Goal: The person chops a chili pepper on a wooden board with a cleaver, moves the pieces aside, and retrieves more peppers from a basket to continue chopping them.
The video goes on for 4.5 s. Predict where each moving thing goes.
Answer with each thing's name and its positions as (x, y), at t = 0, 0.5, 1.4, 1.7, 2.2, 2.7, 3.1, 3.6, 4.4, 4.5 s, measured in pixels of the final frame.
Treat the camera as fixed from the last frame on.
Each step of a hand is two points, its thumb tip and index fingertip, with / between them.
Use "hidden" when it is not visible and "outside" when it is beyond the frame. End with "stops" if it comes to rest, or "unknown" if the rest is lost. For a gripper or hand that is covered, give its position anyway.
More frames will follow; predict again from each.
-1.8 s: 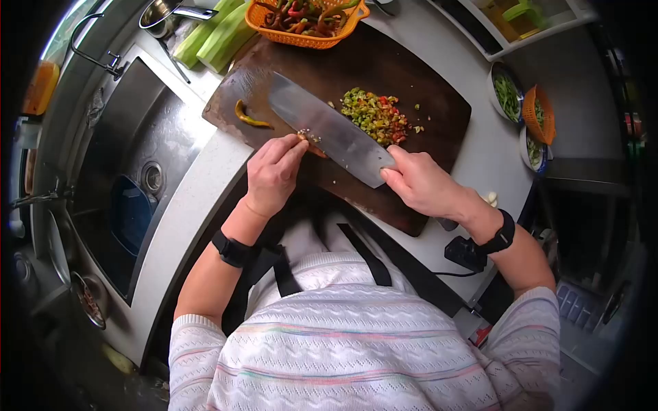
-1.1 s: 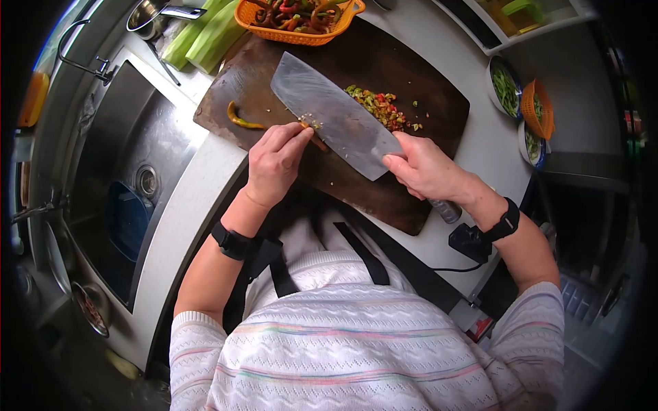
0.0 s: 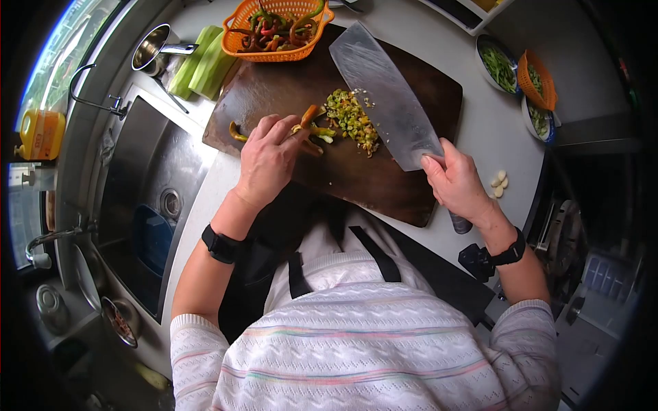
steel cleaver: (386, 98) (443, 127) (446, 129) (447, 130) (448, 130) (450, 129) (341, 138) (316, 147) (279, 138) (277, 136)
curved yellow-green chili pepper: (236, 136) (261, 130) (309, 121) (303, 126) (301, 132) (298, 138) (278, 154) stops
left hand: (292, 145)/(303, 127) (265, 140)/(275, 118) (314, 134)/(317, 111) (292, 129)/(301, 114) (307, 140)/(315, 132) (293, 150)/(296, 141) (281, 167)/(282, 157) stops
right hand: (422, 161)/(434, 166) (459, 184)/(465, 192) (459, 185)/(464, 187) (459, 185)/(464, 187) (458, 184)/(463, 187) (459, 186)/(460, 188) (384, 189)/(394, 192) (364, 188)/(378, 185) (329, 171)/(344, 167) (326, 168)/(341, 165)

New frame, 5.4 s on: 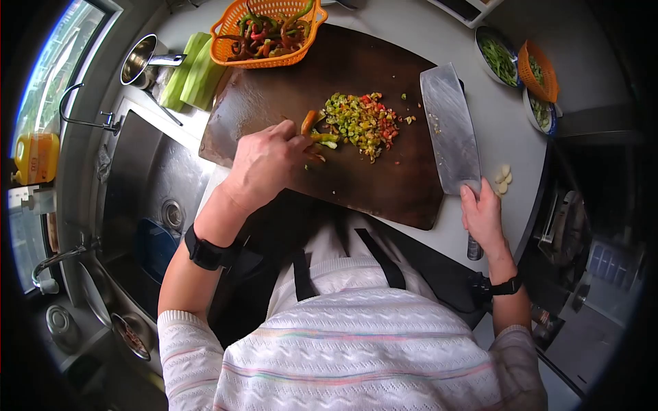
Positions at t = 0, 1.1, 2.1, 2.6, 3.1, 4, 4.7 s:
steel cleaver: (450, 128) (445, 131) (445, 130) (445, 130) (445, 130) (445, 130) (307, 147)
curved green chili pepper: hidden hidden hidden hidden (250, 36) (256, 161) (252, 162)
left hand: (300, 155)/(306, 144) (265, 25)/(266, 23) (268, 17)/(266, 14) (258, 16)/(263, 11) (235, 53)/(233, 40) (253, 170)/(256, 159) (255, 176)/(254, 168)
right hand: (462, 188)/(465, 193) (459, 189)/(466, 189) (459, 189)/(466, 188) (459, 188)/(466, 189) (459, 189)/(465, 187) (460, 185)/(461, 185) (352, 193)/(351, 193)

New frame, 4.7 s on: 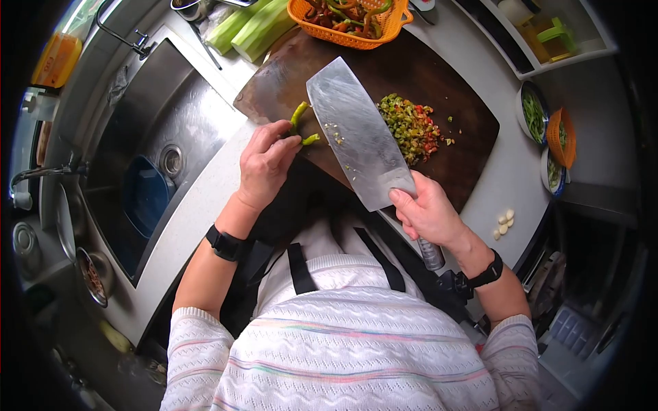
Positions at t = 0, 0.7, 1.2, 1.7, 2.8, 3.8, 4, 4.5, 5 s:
steel cleaver: (360, 134) (354, 132) (354, 141) (345, 139) (324, 125) (468, 166) (467, 166) (423, 139) (403, 131)
curved green chili pepper: (295, 129) (296, 129) (295, 128) (294, 128) (290, 124) (368, 133) hidden hidden hidden
bunch of sliced chili strips: (365, 121) (365, 121) (365, 121) (365, 121) (365, 121) (372, 132) stops
left hand: (292, 145)/(296, 137) (293, 143)/(295, 137) (290, 142)/(293, 136) (288, 142)/(293, 135) (287, 138)/(290, 131) (349, 135)/(376, 124) (349, 139)/(382, 125) (365, 147)/(377, 120) (368, 146)/(376, 131)
right hand: (391, 192)/(388, 192) (387, 186)/(383, 185) (389, 190)/(386, 194) (382, 188)/(384, 192) (360, 176)/(364, 180) (469, 231)/(465, 226) (469, 230)/(465, 226) (442, 199)/(450, 207) (431, 192)/(439, 193)

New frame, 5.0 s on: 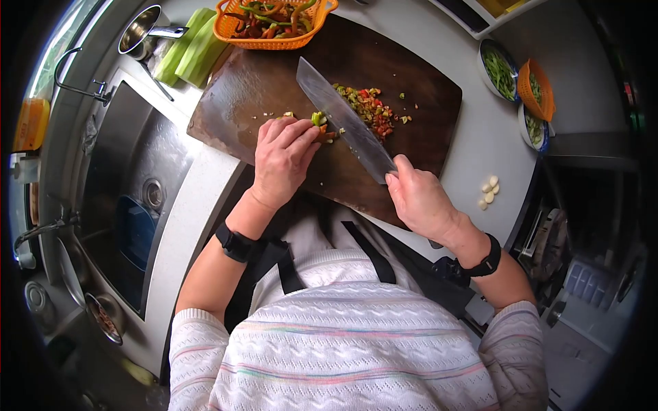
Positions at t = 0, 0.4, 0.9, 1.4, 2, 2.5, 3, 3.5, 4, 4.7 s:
steel cleaver: (345, 120) (342, 118) (341, 119) (336, 118) (339, 117) (334, 120) (334, 124) (330, 121) (335, 124) (329, 124)
bunch of sliced chili strips: (317, 126) (313, 125) (312, 124) (312, 123) (313, 125) (313, 130) (309, 129) (307, 128) stops
right hand: (388, 177)/(398, 176) (393, 172)/(402, 172) (392, 171)/(404, 170) (384, 172)/(395, 170) (392, 169)/(402, 167) (381, 169)/(390, 163) (382, 171)/(394, 167) (382, 170)/(392, 167) (382, 171)/(394, 168) (373, 173)/(385, 171)

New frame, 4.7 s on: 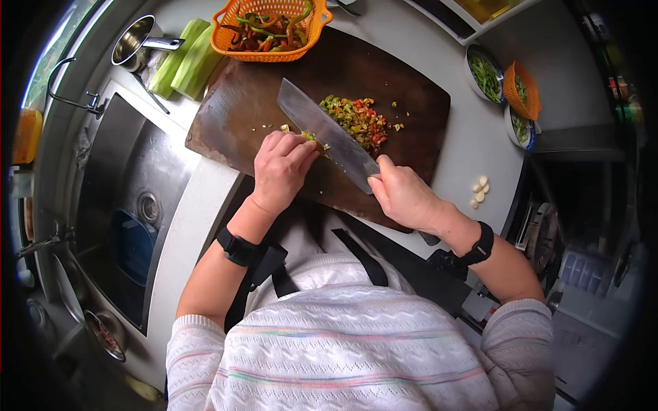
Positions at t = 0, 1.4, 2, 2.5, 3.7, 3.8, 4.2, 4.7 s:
steel cleaver: (327, 135) (332, 137) (331, 139) (324, 138) (348, 136) (350, 132) (329, 134) (320, 135)
left hand: (314, 151)/(315, 142) (306, 153)/(310, 145) (304, 155)/(306, 148) (298, 159)/(306, 150) (299, 154)/(305, 144) (303, 152)/(307, 142) (295, 155)/(293, 143) (300, 156)/(300, 148)
right hand: (371, 180)/(382, 178) (380, 185)/(395, 183) (376, 187)/(391, 186) (363, 185)/(376, 184) (381, 185)/(395, 186) (384, 182)/(397, 183) (373, 185)/(386, 181) (366, 180)/(377, 176)

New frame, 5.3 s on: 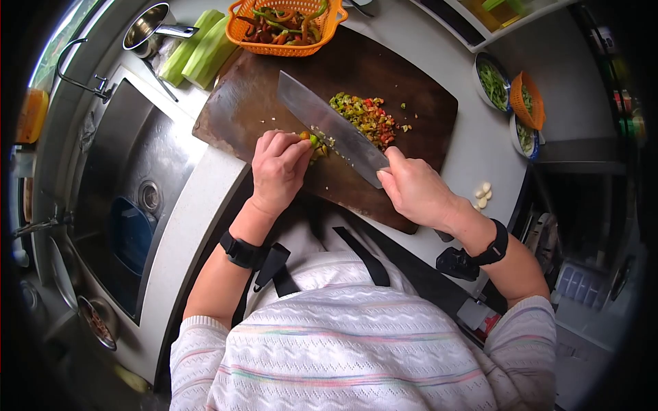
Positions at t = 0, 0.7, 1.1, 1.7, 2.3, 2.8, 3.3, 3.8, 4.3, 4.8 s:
steel cleaver: (333, 128) (336, 133) (336, 133) (331, 134) (326, 135) (337, 134) (329, 141) (326, 137) (345, 135) (337, 137)
bunch of sliced chili strips: (307, 140) (313, 143) (313, 144) (312, 145) (312, 146) (312, 149) (312, 149) (312, 148) (321, 144) (322, 147)
right hand: (380, 174)/(392, 172) (379, 178)/(390, 175) (383, 176)/(392, 173) (383, 175)/(393, 170) (373, 178)/(383, 175) (386, 181)/(397, 178) (379, 179)/(388, 175) (374, 177)/(385, 172) (394, 179)/(404, 175) (381, 180)/(391, 175)

